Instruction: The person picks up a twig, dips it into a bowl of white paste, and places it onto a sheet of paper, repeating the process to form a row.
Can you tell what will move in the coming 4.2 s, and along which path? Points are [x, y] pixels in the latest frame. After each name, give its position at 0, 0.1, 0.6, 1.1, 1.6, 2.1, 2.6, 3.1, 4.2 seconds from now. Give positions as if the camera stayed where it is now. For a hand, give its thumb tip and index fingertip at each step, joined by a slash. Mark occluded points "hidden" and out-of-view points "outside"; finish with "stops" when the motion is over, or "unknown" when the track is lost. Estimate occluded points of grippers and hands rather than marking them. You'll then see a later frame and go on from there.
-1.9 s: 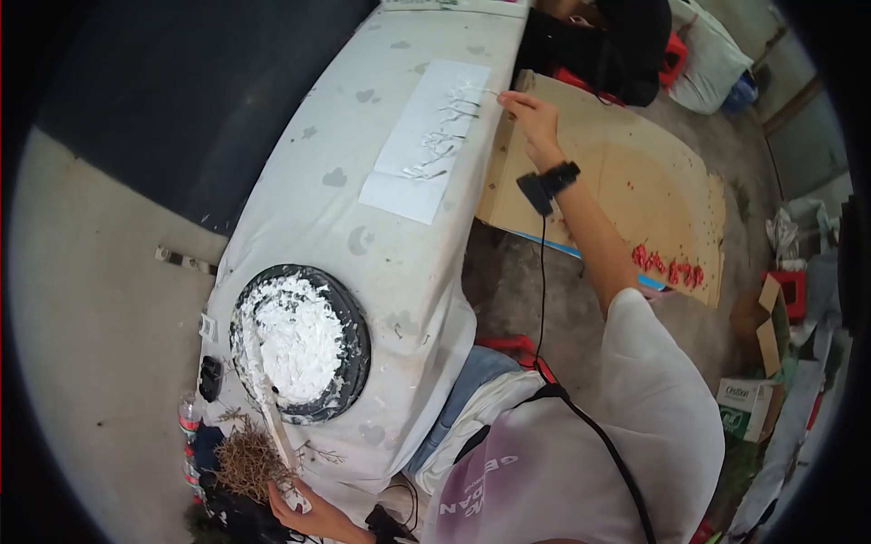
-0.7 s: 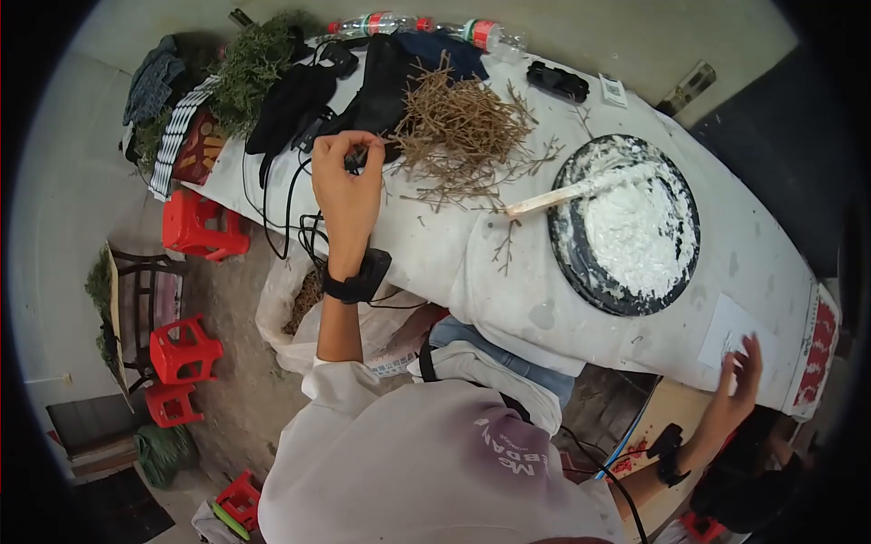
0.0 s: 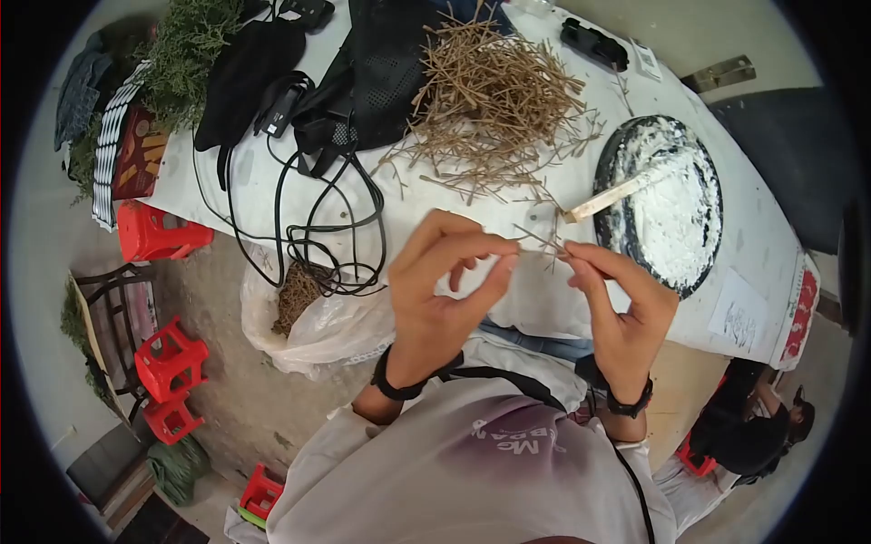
small forked twig: [540, 241] [552, 249] [660, 252] [716, 255] [705, 251] [711, 266] [681, 270] [702, 265] [688, 263]
small branched twig: hidden hidden hidden [360, 145] [557, 288] [546, 255] [549, 260] stops
left hand: [506, 259]/[505, 247] [514, 267]/[514, 253] [370, 189]/[361, 172] [350, 174]/[334, 168] [542, 287]/[534, 278] [531, 259]/[526, 254] [536, 259]/[530, 255] stops
right hand: [579, 266]/[578, 240] [583, 282]/[582, 263] [709, 312]/[716, 302] [716, 289]/[719, 279] [707, 277]/[714, 274] [713, 297]/[720, 290] [692, 293]/[699, 289] [701, 292]/[711, 288] [701, 281]/[706, 279]

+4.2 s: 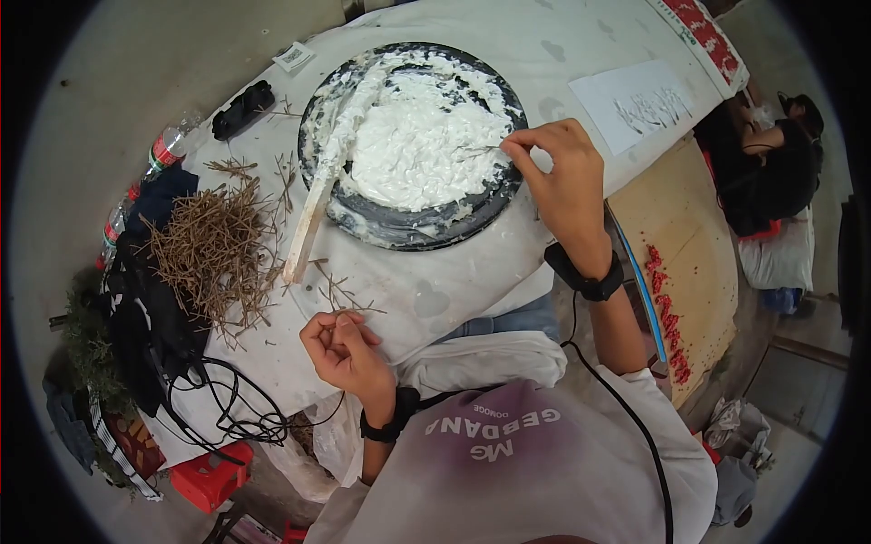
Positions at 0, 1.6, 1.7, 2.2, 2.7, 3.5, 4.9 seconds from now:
small forked twig: [478, 151] [472, 147] [464, 142] [490, 144] [503, 147] stops
right hand: [514, 146]/[517, 137] [520, 183]/[492, 164] [514, 182]/[478, 151] [526, 152]/[519, 99] [543, 152]/[542, 137] [538, 151]/[539, 142] [535, 152]/[540, 145]

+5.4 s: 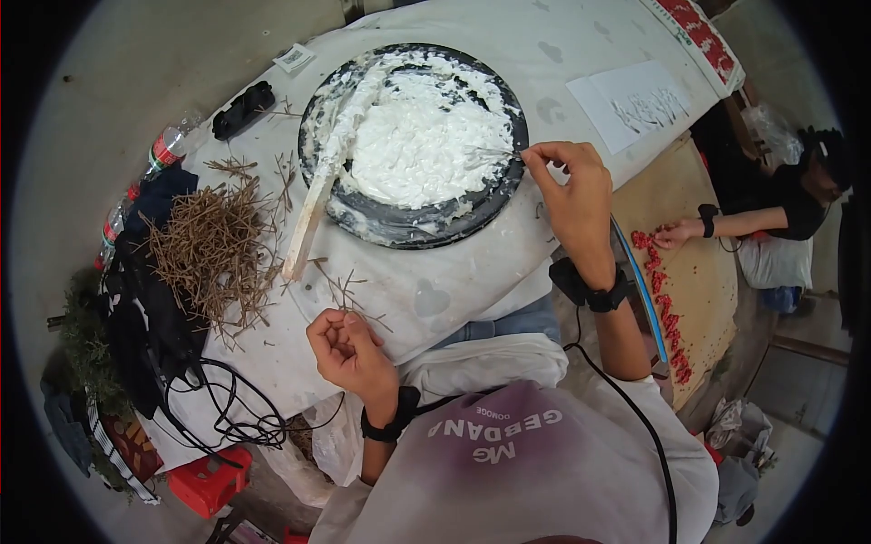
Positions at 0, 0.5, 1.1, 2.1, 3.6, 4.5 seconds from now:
right hand: [530, 156]/[534, 148] [529, 154]/[531, 142] [539, 155]/[540, 142] [539, 177]/[530, 160] [541, 161]/[527, 146] [529, 153]/[520, 143]

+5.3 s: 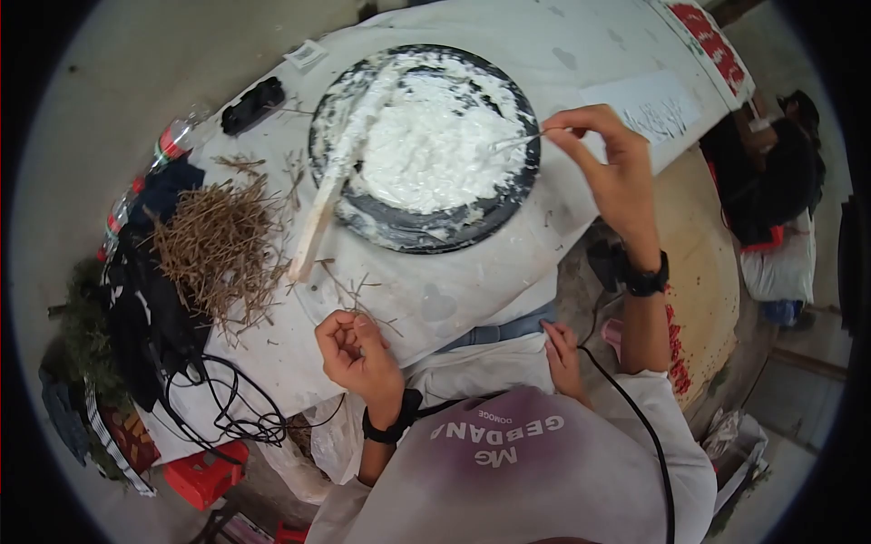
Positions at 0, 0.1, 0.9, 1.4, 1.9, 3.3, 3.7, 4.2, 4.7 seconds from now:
small forked twig: [512, 141] [520, 114] [549, 112] [487, 81] [411, 107] [325, 159] [407, 76] [489, 94] [378, 122]
small branched twig: [361, 298] [359, 297] [367, 296] [372, 293] stops
left hand: [356, 315]/[352, 315] [354, 319]/[349, 318] [362, 316]/[355, 318] [361, 314]/[355, 316] [372, 315]/[360, 316] [379, 315]/[366, 316] [373, 314]/[365, 317] stops
right hand: [553, 139]/[550, 124] [550, 123]/[547, 107] [598, 120]/[591, 104] [539, 91]/[530, 73] [461, 108]/[450, 90] [377, 138]/[350, 140] [466, 75]/[452, 60] [536, 91]/[527, 80] [411, 96]/[409, 85]

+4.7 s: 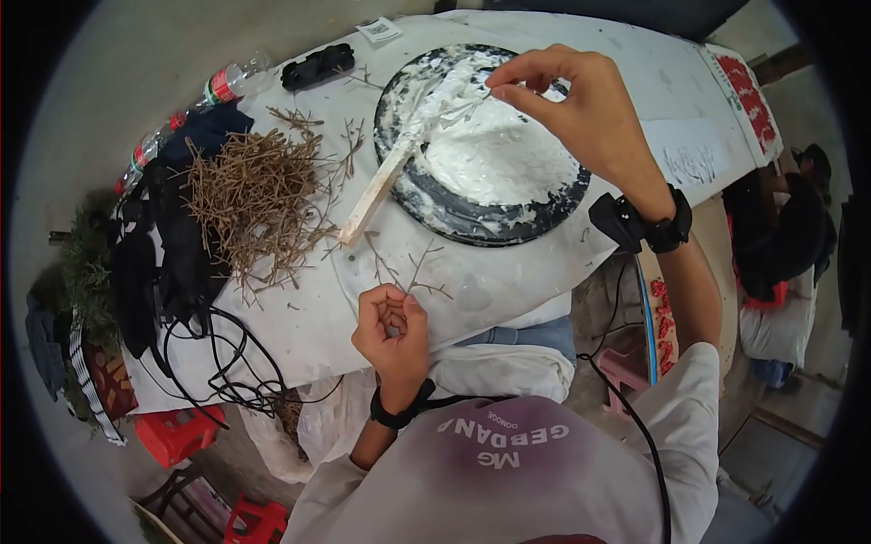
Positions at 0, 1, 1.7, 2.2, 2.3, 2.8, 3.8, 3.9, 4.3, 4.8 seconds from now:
small forked twig: [465, 106] [475, 109] [683, 139] [720, 167] [718, 167] hidden hidden hidden hidden hidden
small branched twig: [418, 272] [421, 272] [400, 274] [396, 270] [397, 272] [474, 228] [504, 242] [509, 241] [498, 255] [504, 260]
left hand: [406, 294]/[399, 295] [410, 294]/[402, 296] [393, 293]/[390, 296] [389, 292]/[389, 296] [389, 290]/[388, 294] [462, 272]/[457, 263] [485, 283]/[482, 274] [490, 281]/[490, 274] [497, 278]/[499, 266] [506, 278]/[510, 267]
right hand: [504, 90]/[501, 80] [505, 77]/[487, 74] [707, 157]/[700, 145] [732, 178]/[729, 176] [729, 177]/[727, 179] [706, 205]/[705, 192] [515, 295]/[514, 270] [510, 294]/[505, 272] [514, 294]/[499, 287] [519, 296]/[508, 287]

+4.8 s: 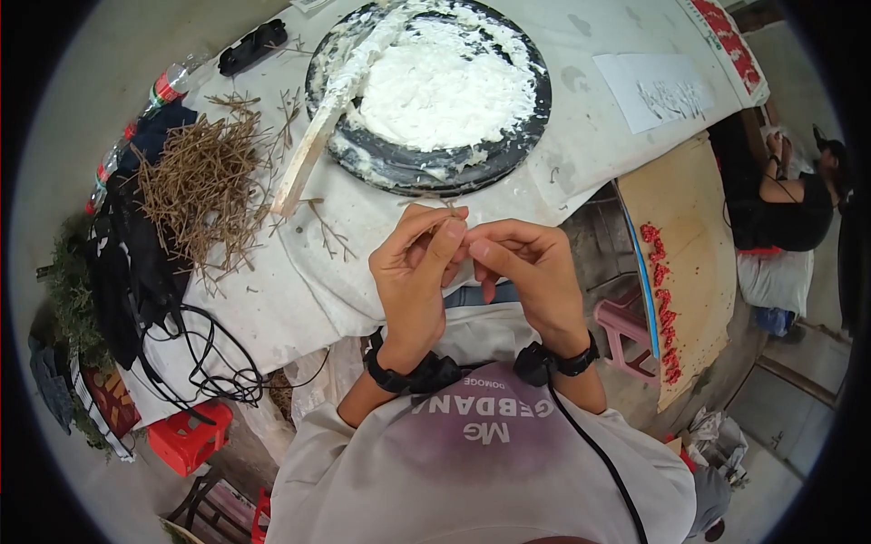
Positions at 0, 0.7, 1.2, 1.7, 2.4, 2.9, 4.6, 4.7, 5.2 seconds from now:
small branched twig: [452, 207] [505, 128] [449, 63] [447, 64] [446, 67] [484, 17] [448, 84] [449, 79] [487, 32]
left hand: [454, 226]/[458, 214] [425, 264]/[411, 233] [379, 285]/[373, 297] [368, 291]/[366, 314] [370, 300]/[366, 321] [369, 301]/[365, 325] stops
right hand: [474, 246]/[463, 237] [536, 139]/[531, 134] [484, 81]/[481, 67] [495, 81]/[480, 68] [497, 82]/[483, 73] [517, 36]/[518, 23] [494, 78]/[490, 72] [497, 71]/[490, 64] [523, 49]/[522, 40]

